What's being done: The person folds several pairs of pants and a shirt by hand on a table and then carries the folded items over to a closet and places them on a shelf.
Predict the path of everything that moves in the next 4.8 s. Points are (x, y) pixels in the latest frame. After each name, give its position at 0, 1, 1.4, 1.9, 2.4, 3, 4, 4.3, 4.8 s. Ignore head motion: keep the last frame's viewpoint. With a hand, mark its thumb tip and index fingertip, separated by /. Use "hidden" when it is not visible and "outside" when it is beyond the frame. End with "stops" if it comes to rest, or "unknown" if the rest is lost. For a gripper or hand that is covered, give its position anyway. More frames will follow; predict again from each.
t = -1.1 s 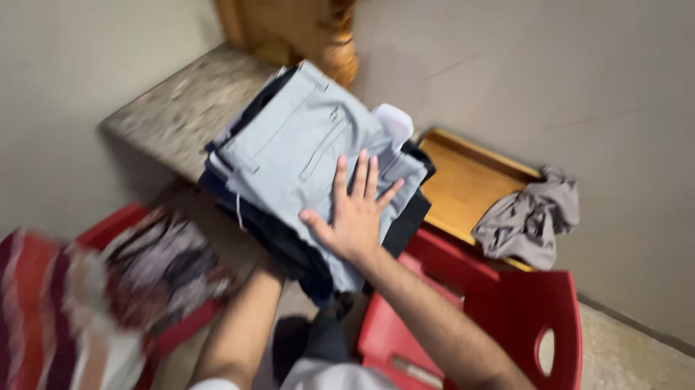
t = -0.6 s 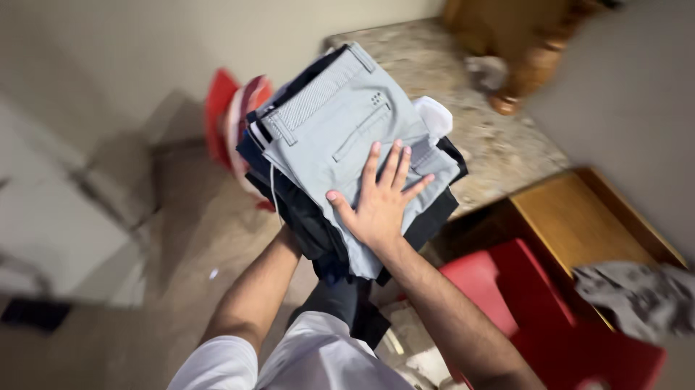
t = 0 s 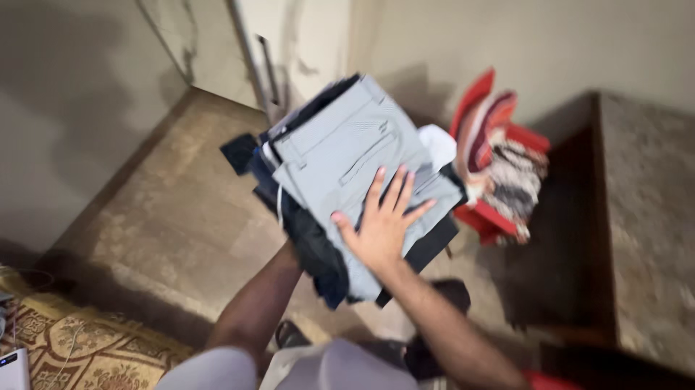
stack of folded clothes: (353, 186) (96, 47) outside outside outside outside outside stops
marble-patterned closet door with blue edge: (299, 54) (299, 54) (299, 54) (299, 54) (299, 54) (299, 54) (299, 54) (299, 54) outside
left hand: (324, 186)/(338, 177) (164, 123)/(186, 121) (211, 54)/(233, 62) (287, 13)/(297, 26) outside/(312, 4) outside (285, 27)/outside (274, 16)/outside (276, 24)/outside
right hand: (331, 215)/(385, 173) (144, 118)/(167, 62) (169, 30)/outside outside outside outside (317, 39)/(340, 30) (316, 49)/(342, 37) (364, 40)/(396, 39)

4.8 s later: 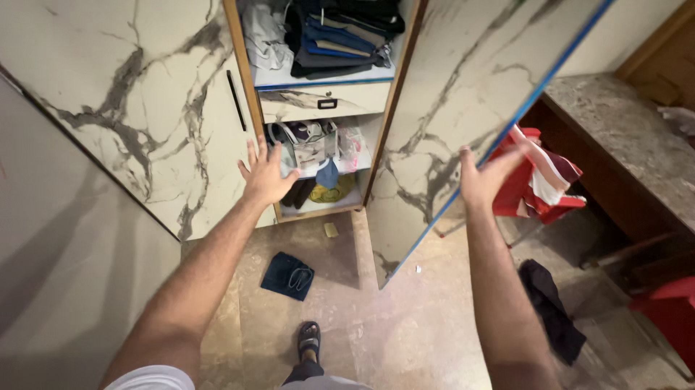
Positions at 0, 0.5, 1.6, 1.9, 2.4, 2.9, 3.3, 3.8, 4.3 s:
marble-patterned closet door with blue edge: (472, 108) (436, 125) (388, 122) (380, 118) (381, 135) stops
left hand: (298, 169)/(275, 138) (306, 179)/(289, 148) (331, 141)/(319, 98) (320, 135)/(306, 90) (353, 167)/(336, 129) (378, 216)/(359, 169) (378, 222)/(358, 175) (384, 224)/(364, 176) (384, 224)/(365, 178)
right hand: (465, 147)/(532, 137) (412, 176)/(438, 158) (383, 206)/(395, 174) (411, 221)/(425, 192) (411, 224)/(438, 193) (441, 244)/(475, 211) (439, 253)/(474, 220) stops

